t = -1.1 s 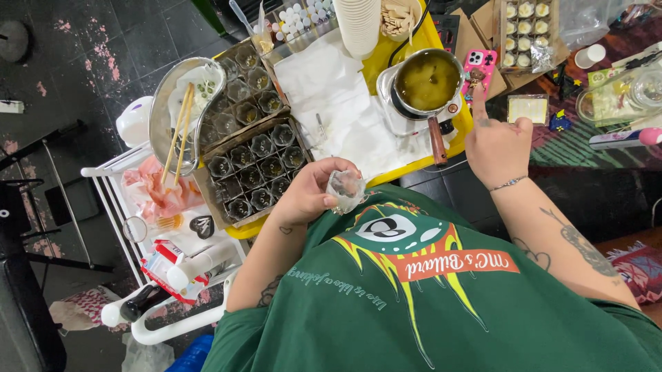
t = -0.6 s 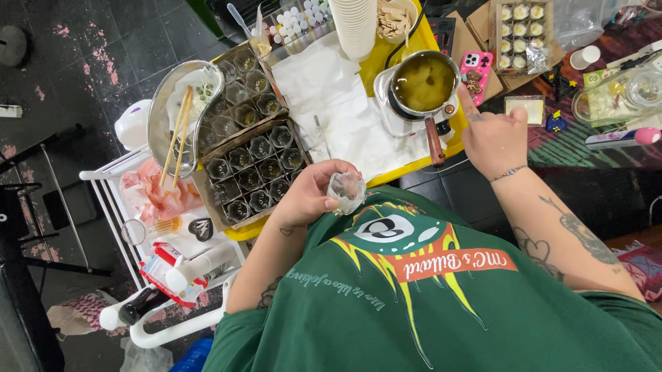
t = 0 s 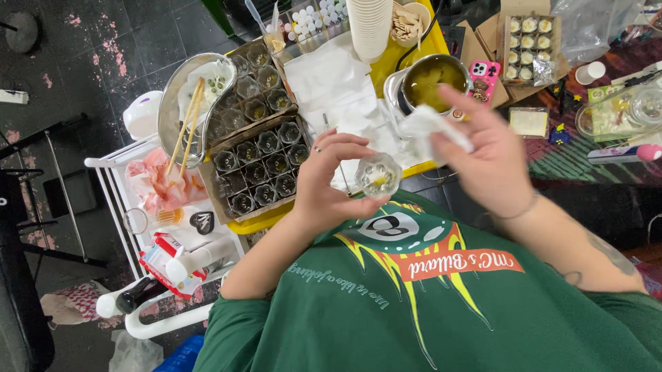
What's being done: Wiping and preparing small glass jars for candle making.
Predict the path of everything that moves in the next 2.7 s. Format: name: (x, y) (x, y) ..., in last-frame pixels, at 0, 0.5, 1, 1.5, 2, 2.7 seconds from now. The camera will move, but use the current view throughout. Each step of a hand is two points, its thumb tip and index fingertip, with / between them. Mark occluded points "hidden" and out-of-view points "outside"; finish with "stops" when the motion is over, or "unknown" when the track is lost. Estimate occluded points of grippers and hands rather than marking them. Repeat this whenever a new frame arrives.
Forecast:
small hexagonal glass jar: (379, 176) (361, 139) (358, 140) (380, 164) (364, 154) (369, 156)
white folded tissue: (432, 126) (388, 148) (401, 143) (405, 162) (398, 141) (393, 154)
left hand: (383, 198)/(369, 156) (376, 157)/(351, 128) (359, 152)/(348, 131) (385, 173)/(360, 156) (378, 165)/(346, 146) (376, 183)/(353, 144)
right hand: (435, 142)/(445, 90) (395, 175)/(408, 120) (419, 162)/(404, 128) (408, 135)/(382, 137) (413, 143)/(386, 128) (376, 182)/(382, 131)

